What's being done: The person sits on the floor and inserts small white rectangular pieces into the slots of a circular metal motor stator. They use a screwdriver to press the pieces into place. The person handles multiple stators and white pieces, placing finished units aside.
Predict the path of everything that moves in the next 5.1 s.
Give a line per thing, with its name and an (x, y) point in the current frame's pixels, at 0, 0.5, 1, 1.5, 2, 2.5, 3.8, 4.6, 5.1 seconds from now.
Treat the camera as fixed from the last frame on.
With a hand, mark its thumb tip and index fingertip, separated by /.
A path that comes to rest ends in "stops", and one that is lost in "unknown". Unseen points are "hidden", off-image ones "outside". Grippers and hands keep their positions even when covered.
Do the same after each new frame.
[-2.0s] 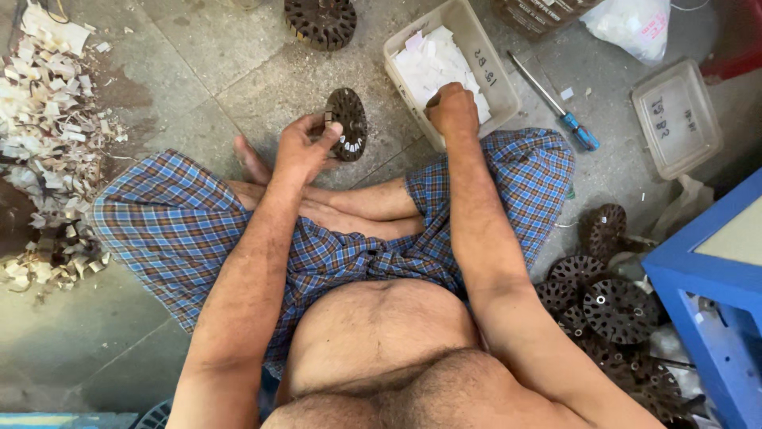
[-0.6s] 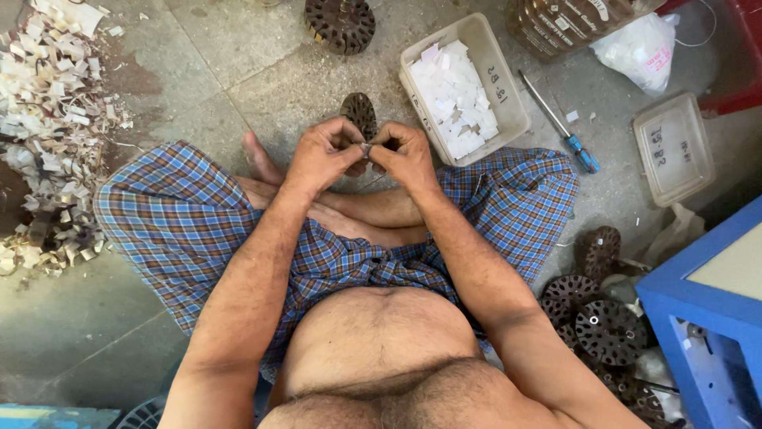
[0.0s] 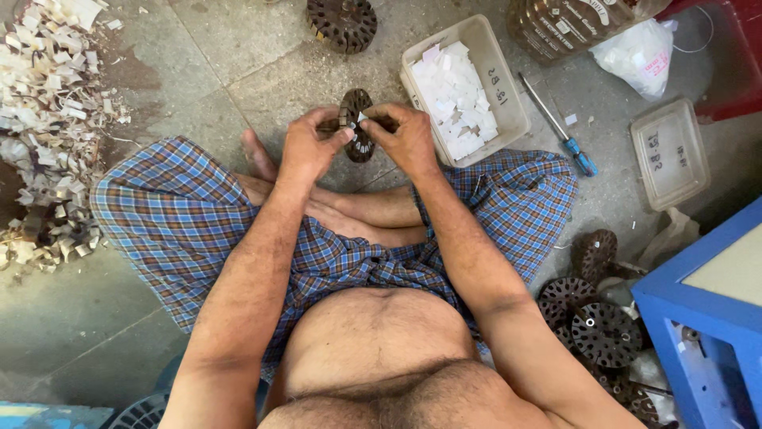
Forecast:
left hand: (349, 135)/(335, 113) (351, 146)/(344, 127) (347, 146)/(345, 127) (346, 144)/(338, 128) (347, 139)/(337, 122) (340, 125)/(329, 111) (361, 134)/(359, 120) (355, 131)/(348, 130) (360, 140)/(355, 136)
right hand: (364, 126)/(368, 114) (359, 135)/(360, 114) (356, 131)/(355, 123) (358, 139)/(354, 124) (444, 113)/(452, 100) (448, 101)/(454, 94) (373, 138)/(372, 123) (365, 149)/(361, 125) (367, 148)/(368, 139)

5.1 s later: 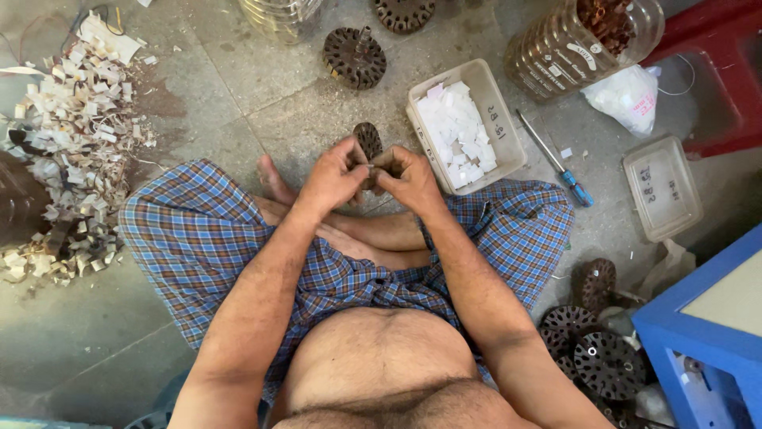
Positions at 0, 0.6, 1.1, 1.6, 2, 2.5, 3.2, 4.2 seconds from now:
small white insulation piece: (369, 169) (367, 144) (362, 151) (360, 151) hidden hidden hidden hidden
left hand: (366, 168)/(362, 164) (361, 160)/(349, 144) (360, 162)/(354, 147) (359, 163)/(355, 150) (356, 165)/(355, 152) (357, 169)/(348, 153) (356, 162)/(346, 145) (353, 147)/(347, 136)
right hand: (373, 175)/(374, 167) (371, 152)/(374, 139) (367, 155)/(366, 146) (366, 155)/(368, 146) (365, 157)/(365, 146) (369, 170)/(365, 155) (443, 148)/(449, 142) (556, 175)/(568, 158)

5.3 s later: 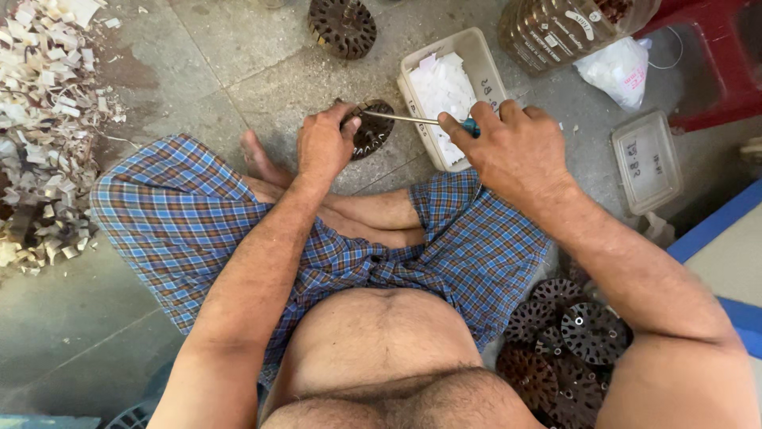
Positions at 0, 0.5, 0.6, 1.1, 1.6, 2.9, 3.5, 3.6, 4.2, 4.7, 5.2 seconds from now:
round slotted metal stator: (368, 129) (367, 135) (371, 136) (371, 128) (372, 121) (372, 131) (374, 134) (373, 135) (370, 133) (367, 129) (316, 102)
blue-handled screwdriver: (443, 123) (445, 114) (455, 123) (422, 196) (420, 182) (426, 109) (432, 81) (434, 87) (436, 162) (578, 148) (551, 157)
left hand: (358, 121)/(355, 106) (360, 123)/(359, 111) (361, 123)/(359, 111) (360, 122)/(353, 108) (363, 123)/(355, 114) (365, 125)/(359, 107) (367, 125)/(359, 108) (366, 125)/(359, 106) (364, 123)/(358, 103) (355, 118)/(347, 105) (284, 109)/(277, 103)
right hand: (473, 140)/(443, 118) (481, 118)/(446, 105) (474, 128)/(449, 111) (418, 195)/(409, 160) (416, 191)/(411, 141) (457, 112)/(468, 107) (457, 83)/(420, 78) (452, 90)/(429, 80) (451, 174)/(430, 143) (573, 168)/(588, 145) (551, 187)/(560, 179)

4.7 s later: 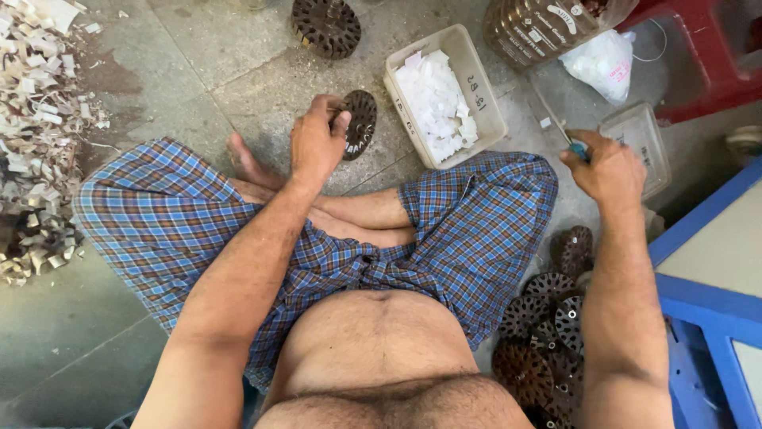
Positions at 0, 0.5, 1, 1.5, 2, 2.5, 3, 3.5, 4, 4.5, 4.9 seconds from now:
round slotted metal stator: (357, 124) (304, 100) (335, 120) (350, 128) (348, 127) (354, 124) (354, 125) (352, 130) stops
blue-handled screwdriver: (563, 131) (538, 145) (542, 133) stops
small white insulation piece: hidden hidden hidden hidden (442, 108) (369, 139) (364, 147) (359, 133) (347, 128) (345, 126) hidden
left hand: (344, 113)/(336, 100) (272, 107)/(265, 101) (319, 113)/(298, 86) (342, 124)/(336, 114) (331, 119)/(328, 108) (362, 133)/(361, 125) (357, 146)/(354, 139) (347, 139)/(336, 128) (340, 145)/(328, 127) (341, 143)/(327, 124) (340, 143)/(331, 130)
right hand: (560, 156)/(573, 133) (540, 177)/(548, 169) (469, 125)/(471, 103) (435, 121)/(436, 110) (441, 109)/(443, 98) (377, 143)/(378, 131) (368, 147)/(370, 143) (362, 143)/(366, 128) (352, 135)/(352, 125) (351, 135)/(354, 109) (348, 132)/(348, 124)

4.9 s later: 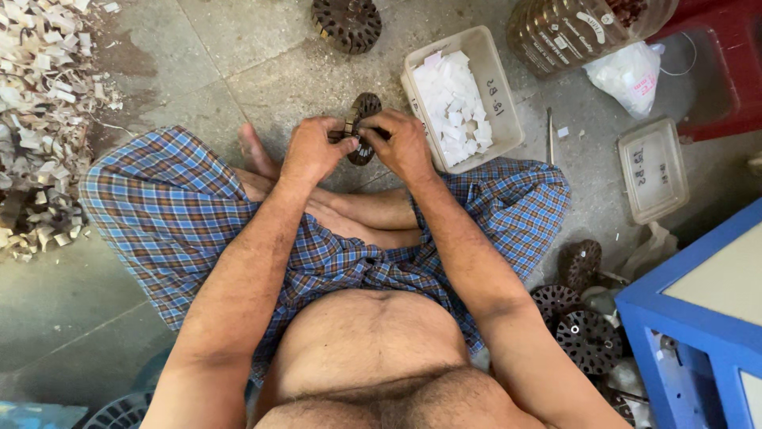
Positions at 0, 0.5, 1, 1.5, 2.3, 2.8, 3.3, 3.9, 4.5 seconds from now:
small white insulation piece: hidden hidden hidden (412, 119) (377, 137) (368, 150) (365, 119) (362, 123) hidden
left hand: (355, 142)/(347, 128) (356, 146)/(345, 129) (359, 135)/(345, 117) (366, 128)/(367, 132) (369, 139)/(368, 124) (368, 146)/(363, 144) (356, 130)/(345, 116) (355, 135)/(345, 123) (355, 136)/(346, 126)
right hand: (364, 132)/(364, 124) (372, 145)/(368, 132) (440, 121)/(445, 113) (422, 120)/(420, 110) (384, 146)/(384, 136) (371, 160)/(373, 144) (370, 125)/(371, 112) (366, 132)/(370, 109) (365, 136)/(363, 123)

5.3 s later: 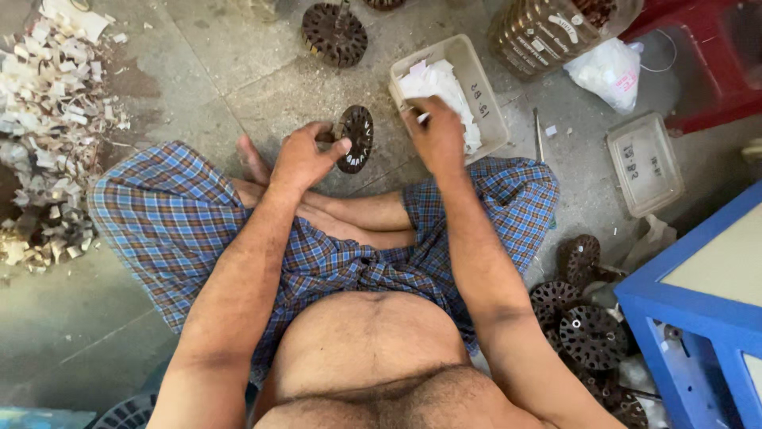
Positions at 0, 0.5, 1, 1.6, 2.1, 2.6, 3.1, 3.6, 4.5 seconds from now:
small white insulation piece: hidden hidden (435, 120) (354, 142) (350, 156) (346, 136) hidden hidden hidden
left hand: (345, 143)/(334, 127) (347, 144)/(338, 128) (346, 134)/(337, 125) (350, 146)/(351, 142) (348, 151)/(343, 148) (342, 152)/(330, 136) (343, 152)/(332, 135) (342, 152)/(334, 139) (339, 154)/(330, 131)
right hand: (403, 119)/(407, 105) (426, 140)/(431, 129) (432, 116)/(436, 108) (367, 149)/(364, 131) (355, 165)/(355, 147) (352, 141)/(351, 131) (352, 145)/(352, 129) (352, 142)/(351, 133) (390, 132)/(394, 123)

